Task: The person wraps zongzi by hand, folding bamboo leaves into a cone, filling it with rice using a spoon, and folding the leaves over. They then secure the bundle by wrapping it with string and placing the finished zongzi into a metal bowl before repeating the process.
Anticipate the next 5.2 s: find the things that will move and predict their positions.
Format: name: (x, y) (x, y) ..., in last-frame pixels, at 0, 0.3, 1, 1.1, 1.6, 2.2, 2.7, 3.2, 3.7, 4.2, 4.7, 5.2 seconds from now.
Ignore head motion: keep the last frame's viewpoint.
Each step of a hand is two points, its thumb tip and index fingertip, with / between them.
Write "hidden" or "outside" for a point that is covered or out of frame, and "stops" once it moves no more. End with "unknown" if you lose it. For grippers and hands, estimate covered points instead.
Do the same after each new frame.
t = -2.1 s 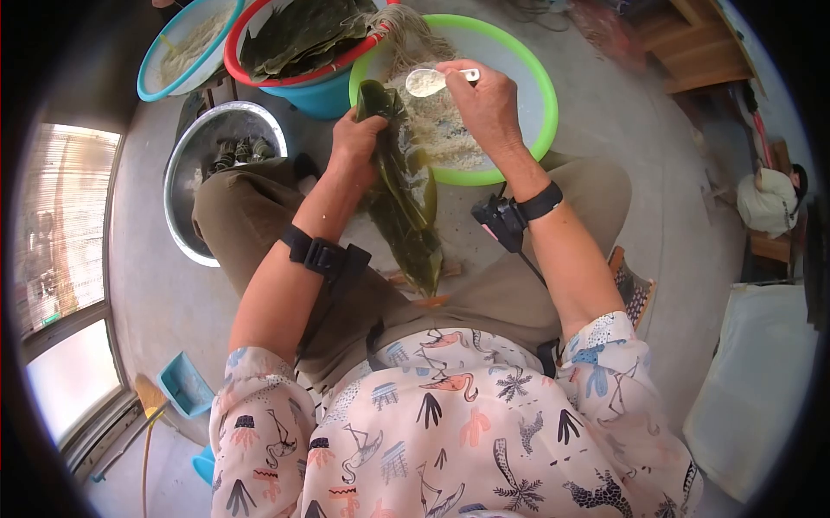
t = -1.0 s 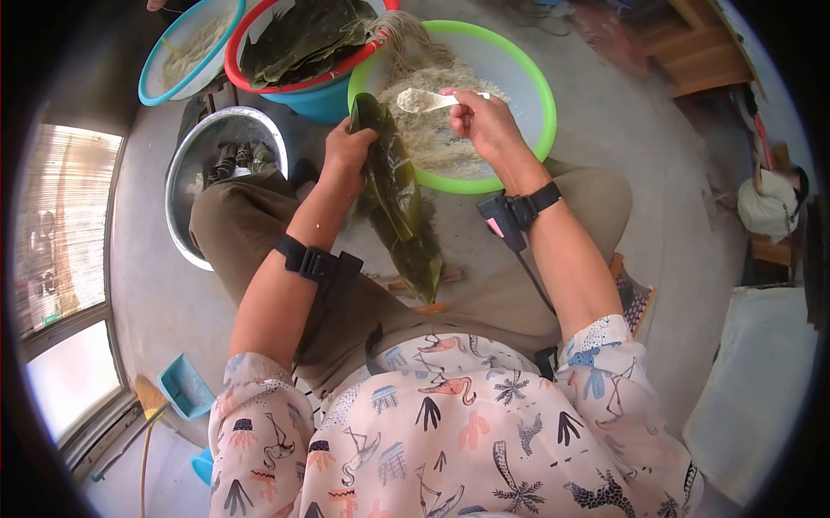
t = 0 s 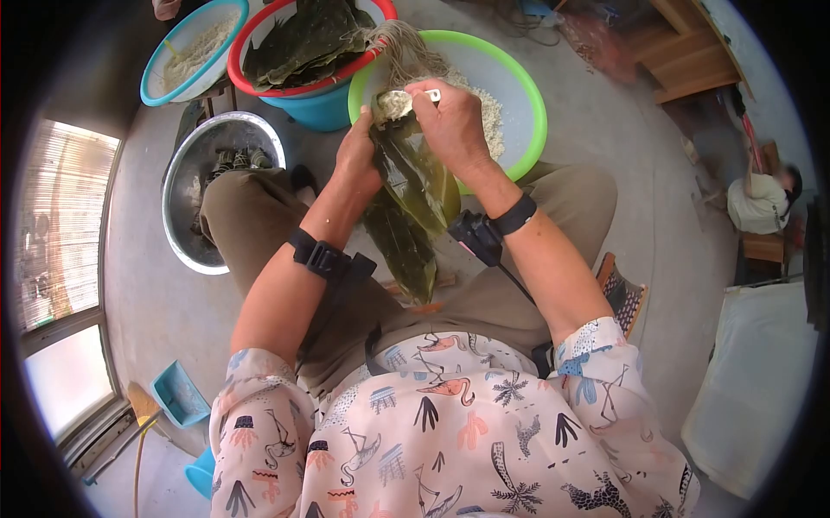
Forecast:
white plastic spoon: (403, 102) (407, 104) (395, 104) (402, 99) (436, 142) (428, 125) (403, 99) (415, 114) (418, 94) (452, 148) (431, 129) (407, 87)
bamboo leaf zongzi wrapper: (410, 158) (412, 156) (408, 157) (407, 157) (382, 146) (378, 150) (401, 151) (406, 153) (406, 155) (380, 148) (375, 147) (403, 151)
left hand: (366, 108)/(393, 110) (372, 114)/(390, 109) (377, 107)/(400, 102) (372, 110)/(398, 103) (352, 107)/(385, 106) (348, 112)/(376, 107) (367, 111)/(396, 105) (370, 109)/(395, 106) (370, 108)/(402, 105) (345, 109)/(377, 105) (338, 111)/(367, 106) (365, 108)/(391, 105)
right hand: (419, 92)/(411, 88) (422, 96)/(415, 89) (409, 118)/(402, 106) (418, 102)/(411, 90) (445, 128)/(447, 136) (445, 119)/(436, 121) (421, 94)/(412, 87) (435, 110)/(421, 108) (442, 92)/(427, 89) (452, 147)/(455, 148) (452, 124)/(441, 126) (429, 91)/(421, 80)

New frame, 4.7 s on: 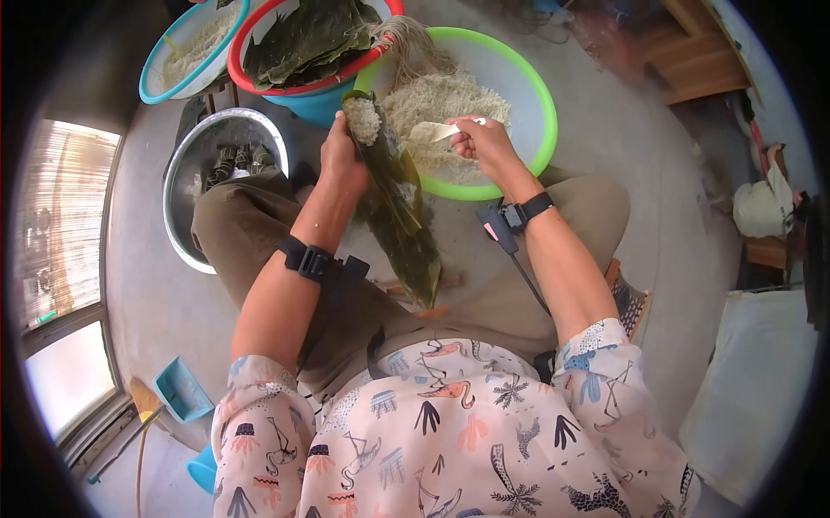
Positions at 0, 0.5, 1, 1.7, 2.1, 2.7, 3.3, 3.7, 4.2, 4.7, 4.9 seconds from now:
white plastic spoon: (437, 131) (413, 89) (416, 104) (431, 141) (431, 112) (426, 99) (422, 106) (422, 107) (436, 94) (428, 108) (436, 113)
bamboo leaf zongzi wrapper: (379, 149) (407, 154) (413, 159) (369, 150) (380, 147) (413, 156) (419, 161) (423, 160) stops
left hand: (340, 112)/(370, 106) (368, 109)/(395, 106) (377, 109)/(405, 108) (330, 115)/(362, 108) (339, 112)/(370, 106) (376, 107)/(400, 103) (375, 108)/(409, 104) (381, 110)/(416, 106) (381, 108)/(418, 103) stops
right hand: (458, 126)/(447, 127) (435, 94)/(426, 82) (447, 100)/(431, 97) (436, 131)/(429, 132) (456, 109)/(442, 107) (452, 101)/(440, 93) (452, 104)/(436, 100) (453, 104)/(437, 99) (461, 102)/(452, 90) (448, 120)/(442, 103) (461, 119)/(453, 106)

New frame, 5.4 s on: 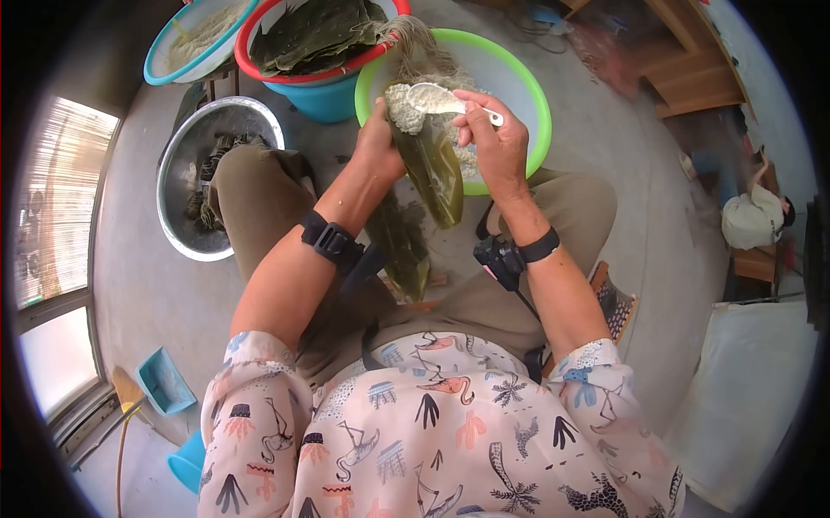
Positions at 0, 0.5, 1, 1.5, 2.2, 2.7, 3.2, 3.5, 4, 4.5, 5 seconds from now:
white plastic spoon: (444, 101) (460, 134) hidden hidden hidden hidden hidden (456, 142) stops
bamboo leaf zongzi wrapper: (424, 148) (422, 143) (427, 144) (436, 146) (463, 102) (470, 94) (467, 89) (459, 88) stops
left hand: (381, 99)/(417, 96) (373, 93)/(418, 89) (385, 92)/(425, 89) (398, 91)/(434, 91) (422, 89)/(448, 92) (449, 91)/(466, 92) (449, 92)/(465, 93) (445, 89)/(457, 90) (450, 94)/(457, 92) (456, 97)/(466, 93) (445, 94)/(464, 96)
right hand: (469, 107)/(457, 100) (468, 134)/(458, 119) (460, 130)/(446, 116) (466, 143)/(451, 142) (468, 110)/(473, 102) (474, 93)/(482, 91) (475, 88)/(480, 87) (464, 93)/(470, 78) (462, 97)/(466, 78) (462, 100)/(472, 78) (457, 110)/(469, 82)

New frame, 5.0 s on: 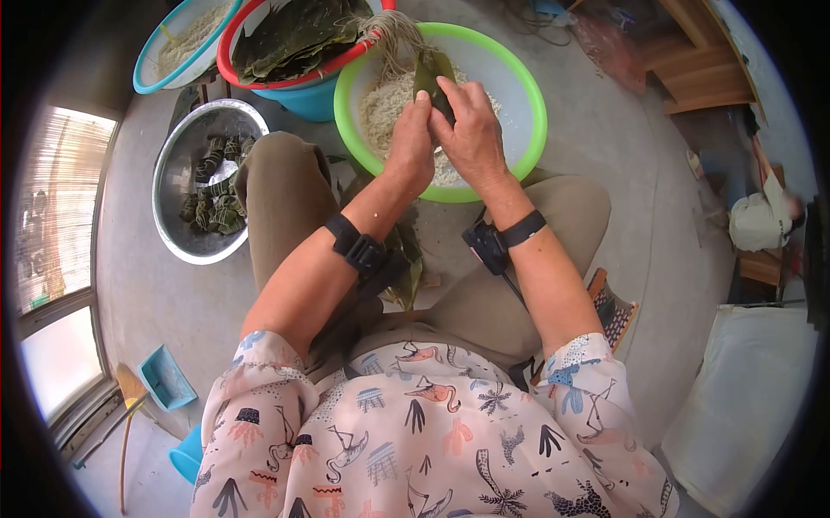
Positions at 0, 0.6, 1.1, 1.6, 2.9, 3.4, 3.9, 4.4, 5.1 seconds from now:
bamboo leaf zongzi wrapper: (433, 84) (418, 80) (420, 77) (422, 81) (443, 81) (459, 88) (460, 89) (470, 93) (473, 100)
left hand: (421, 96)/(444, 96) (397, 87)/(420, 85) (404, 87)/(425, 86) (403, 87)/(423, 87) (424, 91)/(439, 94) (440, 95)/(444, 94) (445, 96)/(435, 83) (451, 103)/(446, 97) (455, 108)/(450, 106)
right hand: (432, 113)/(445, 82) (434, 112)/(443, 85) (433, 113)/(441, 89) (431, 112)/(437, 94) (448, 99)/(444, 88) (461, 102)/(450, 92) (461, 105)/(448, 95) (469, 100)/(452, 104) (472, 105)/(456, 104)

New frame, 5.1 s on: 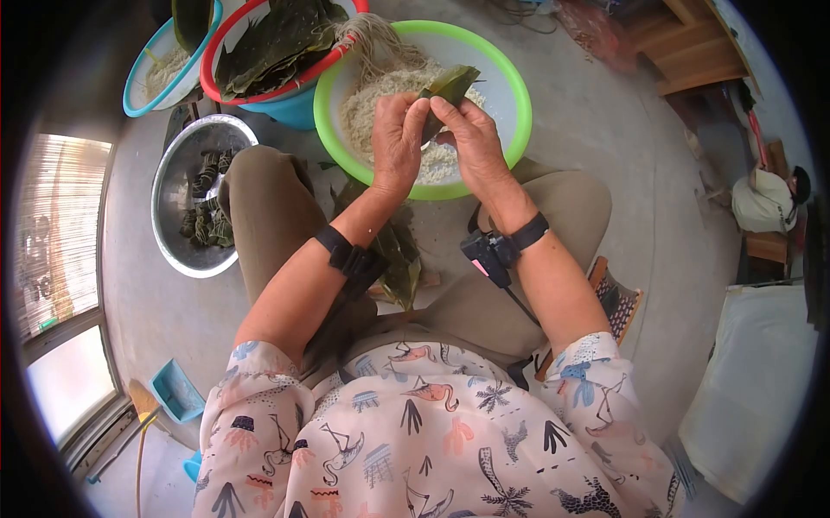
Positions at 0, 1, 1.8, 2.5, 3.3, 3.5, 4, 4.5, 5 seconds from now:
bamboo leaf zongzi wrapper: (444, 95) (447, 105) (446, 104) (413, 118) (411, 129) (409, 127) (406, 119) (408, 111) (401, 104)
left hand: (426, 105)/(423, 103) (431, 111)/(431, 110) (440, 113)/(425, 120) (394, 104)/(417, 136) (398, 105)/(421, 134) (395, 103)/(422, 127) (388, 99)/(417, 116) (388, 94)/(416, 117) (382, 94)/(401, 117)
right hand: (442, 100)/(428, 101) (452, 98)/(438, 104) (451, 101)/(437, 107) (479, 82)/(478, 64) (439, 112)/(432, 98) (433, 111)/(431, 101) (442, 97)/(447, 86) (435, 102)/(429, 107) (438, 107)/(439, 106)

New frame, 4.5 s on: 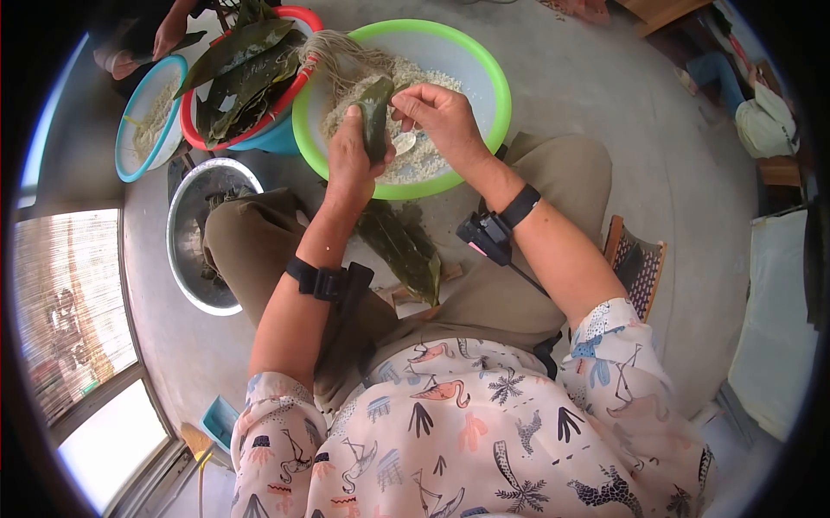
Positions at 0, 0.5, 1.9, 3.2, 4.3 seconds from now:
bamboo leaf zongzi wrapper: (375, 117) (367, 111) (394, 120) (402, 134) (395, 134)
left hand: (351, 106)/(385, 120) (345, 107)/(372, 124) (380, 117)/(378, 133) (386, 126)/(397, 136) (378, 117)/(394, 123)
right hand: (397, 101)/(394, 107) (403, 105)/(405, 103) (405, 97)/(411, 111) (404, 111)/(397, 112) (397, 108)/(403, 112)

